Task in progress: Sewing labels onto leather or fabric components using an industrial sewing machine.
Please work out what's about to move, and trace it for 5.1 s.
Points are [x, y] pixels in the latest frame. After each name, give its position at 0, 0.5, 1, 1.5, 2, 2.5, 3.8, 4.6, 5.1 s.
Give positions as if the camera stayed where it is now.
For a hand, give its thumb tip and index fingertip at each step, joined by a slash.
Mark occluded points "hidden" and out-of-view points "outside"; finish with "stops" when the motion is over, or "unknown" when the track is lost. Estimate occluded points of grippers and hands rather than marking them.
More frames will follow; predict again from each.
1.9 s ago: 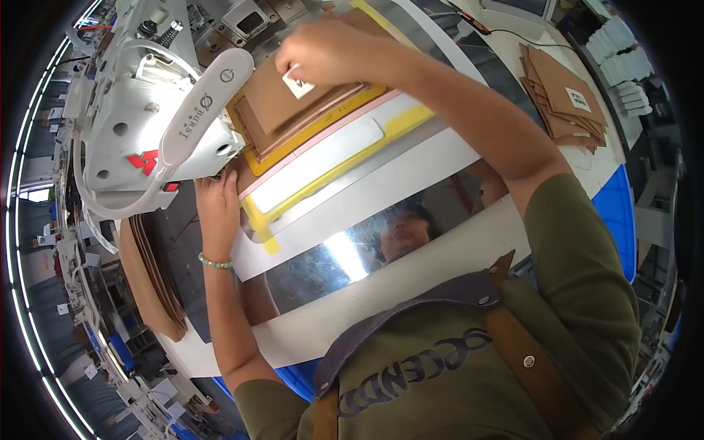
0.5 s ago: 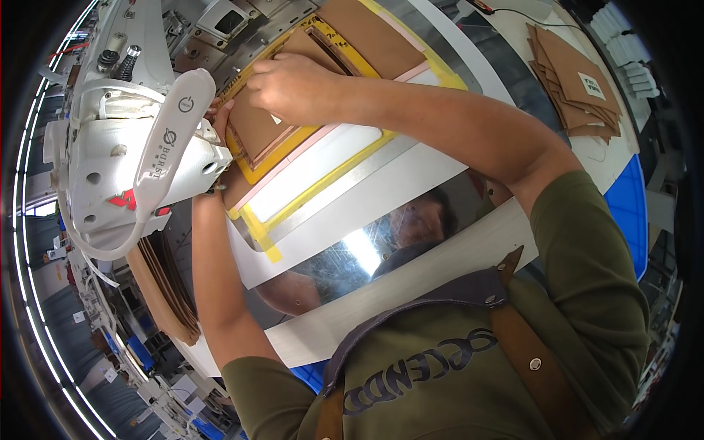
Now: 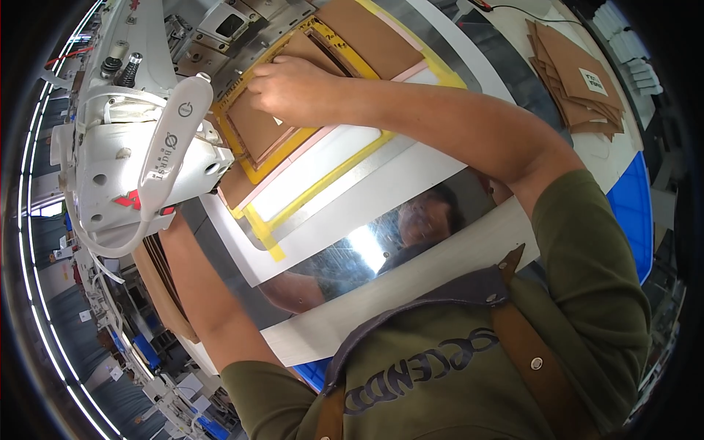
small brown fabric pocket with white label: [275, 107] [274, 107] [275, 107] [289, 97] [289, 94] [289, 98] [289, 97] [311, 123] [323, 144]
left hand: [185, 159]/[184, 152] [234, 156]/[232, 126] [234, 140]/[234, 120] [239, 137]/[232, 116] [256, 147]/[239, 119] [241, 140]/[234, 118] [235, 146]/[229, 118] [226, 188]/[228, 173] [260, 211]/[262, 193]
right hand: [279, 111]/[271, 109] [278, 111]/[272, 109] [276, 109]/[274, 109] [281, 133]/[266, 145] [289, 135]/[261, 158] [279, 134]/[262, 145] [274, 138]/[262, 150] [288, 131]/[272, 145] [313, 136]/[296, 147]

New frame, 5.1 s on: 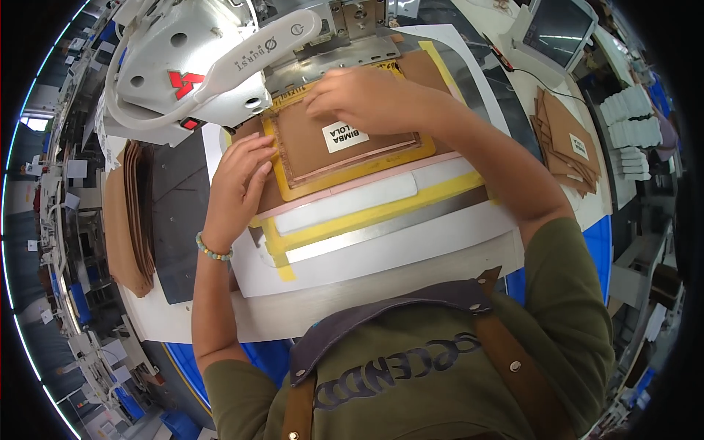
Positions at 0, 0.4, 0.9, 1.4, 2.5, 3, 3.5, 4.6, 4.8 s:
small brown fabric pocket with white label: [344, 128] [341, 124] [340, 126] [332, 126] [271, 152] [244, 168] [236, 170] [236, 157] [234, 149]
left hand: [265, 166]/[273, 150] [300, 163]/[306, 132] [300, 163]/[304, 128] [304, 159]/[301, 127] [307, 161]/[300, 129] [285, 156]/[284, 128] [250, 193]/[256, 170] [278, 191]/[284, 161] [277, 178]/[282, 150]
right hand: [339, 117]/[318, 122] [408, 113]/[382, 92] [405, 116]/[382, 95] [402, 112]/[376, 95] [338, 127]/[317, 116] [336, 136]/[317, 126] [333, 148]/[303, 147] [377, 112]/[355, 103] [381, 103]/[359, 93]

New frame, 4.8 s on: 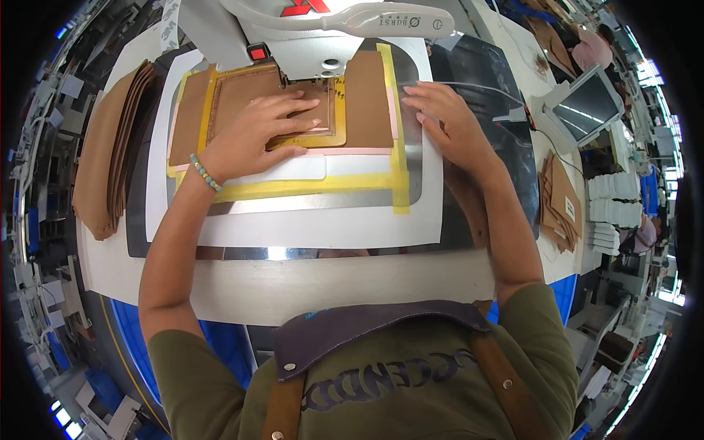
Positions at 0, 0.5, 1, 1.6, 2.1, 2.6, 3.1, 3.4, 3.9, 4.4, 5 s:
small brown fabric pocket with white label: [272, 106] [271, 90] [281, 76] [382, 72] stops
left hand: [299, 152]/[316, 126] [299, 125]/[312, 99] [245, 123]/[256, 100] [185, 139]/[185, 119] [170, 125]/[177, 108] [178, 124]/[185, 111] [143, 162]/[150, 143] [260, 335]/[256, 322] [262, 320]/[263, 310] [268, 310]/[270, 301] [224, 192]/[225, 182]
right hand: [424, 118]/[407, 101] [426, 116]/[412, 97] [420, 118]/[407, 104] [441, 329]/[430, 320] [429, 328]/[425, 307] [400, 315]/[415, 282] [398, 318]/[416, 275] [402, 318]/[421, 276] [405, 318]/[413, 287] [403, 308]/[411, 281] [479, 280]/[458, 261]

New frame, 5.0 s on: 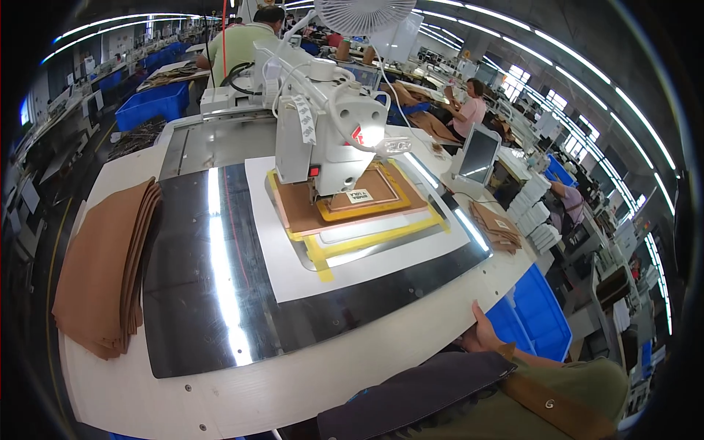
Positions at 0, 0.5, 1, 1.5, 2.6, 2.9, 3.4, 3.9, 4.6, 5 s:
small brown fabric pocket with white label: [359, 190] [359, 190] [359, 190] [359, 190] [359, 190] [366, 189] [380, 205] [324, 282] [277, 379] outside
large brown fabric panel: [350, 196] [350, 196] [350, 196] [350, 196] [357, 198] [370, 195] [393, 202] [388, 243] [292, 363] outside
left hand: [232, 324]/[229, 316] [227, 335]/[223, 328] [271, 388]/[268, 383] [281, 415]/[275, 411] [414, 243]/[419, 253] [400, 219]/[410, 228] [384, 202]/[389, 206] [352, 307]/[325, 257] [257, 394]/[205, 369] unknown
right hand: [475, 300]/[452, 303] [477, 302]/[454, 304] [475, 300]/[452, 304] [466, 328]/[452, 334] [424, 204]/[422, 201] [436, 204]/[431, 202] [455, 229]/[453, 222] [474, 275]/[474, 263] [424, 273]/[419, 271] [427, 263]/[421, 263]

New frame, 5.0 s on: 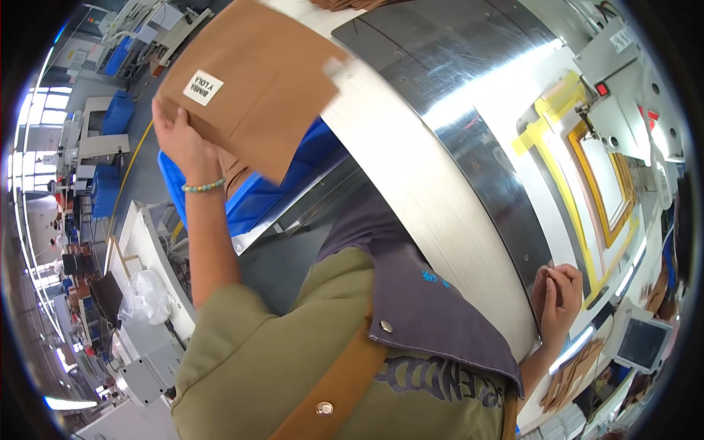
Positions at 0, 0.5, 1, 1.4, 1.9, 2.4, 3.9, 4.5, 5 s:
small brown fabric pocket with white label: [218, 97] [246, 137] [242, 140] [242, 140] [242, 140] hidden hidden hidden hidden
large brown fabric panel: [251, 88] [252, 125] [243, 132] [243, 132] [243, 132] hidden hidden hidden hidden
left hand: [183, 103]/[165, 89] [239, 159]/[236, 152] [392, 142]/[361, 61] [482, 219]/[510, 187] [481, 220]/[509, 175] [517, 207]/[539, 209] [556, 187]/[562, 191] [554, 190]/[559, 194] [554, 196]/[558, 198]
right hand: [553, 281]/[552, 273] [552, 283]/[552, 273] [549, 275]/[548, 267] [552, 272]/[548, 266] [549, 273]/[546, 266] [461, 342]/[463, 329] [450, 332]/[463, 311] [452, 330]/[464, 310] [456, 328]/[463, 313]

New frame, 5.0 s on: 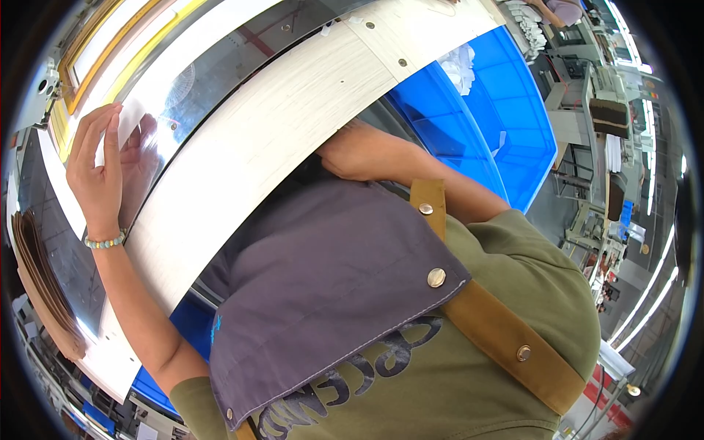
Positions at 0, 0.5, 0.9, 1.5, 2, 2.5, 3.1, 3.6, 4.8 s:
large brown fabric panel: [40, 288] [40, 288] [40, 288] [40, 288] [43, 298] [33, 318] [31, 260] stops
left hand: [112, 121]/[117, 109] [132, 129]/[136, 109] unknown
right hand: [330, 154]/[313, 145] [364, 159]/[343, 147] [350, 142]/[346, 140] [186, 34]/[155, 39] [179, 52]/[156, 54] [173, 49]/[146, 54] [165, 48]/[144, 57] [120, 99]/[117, 85] [111, 95]/[119, 87]

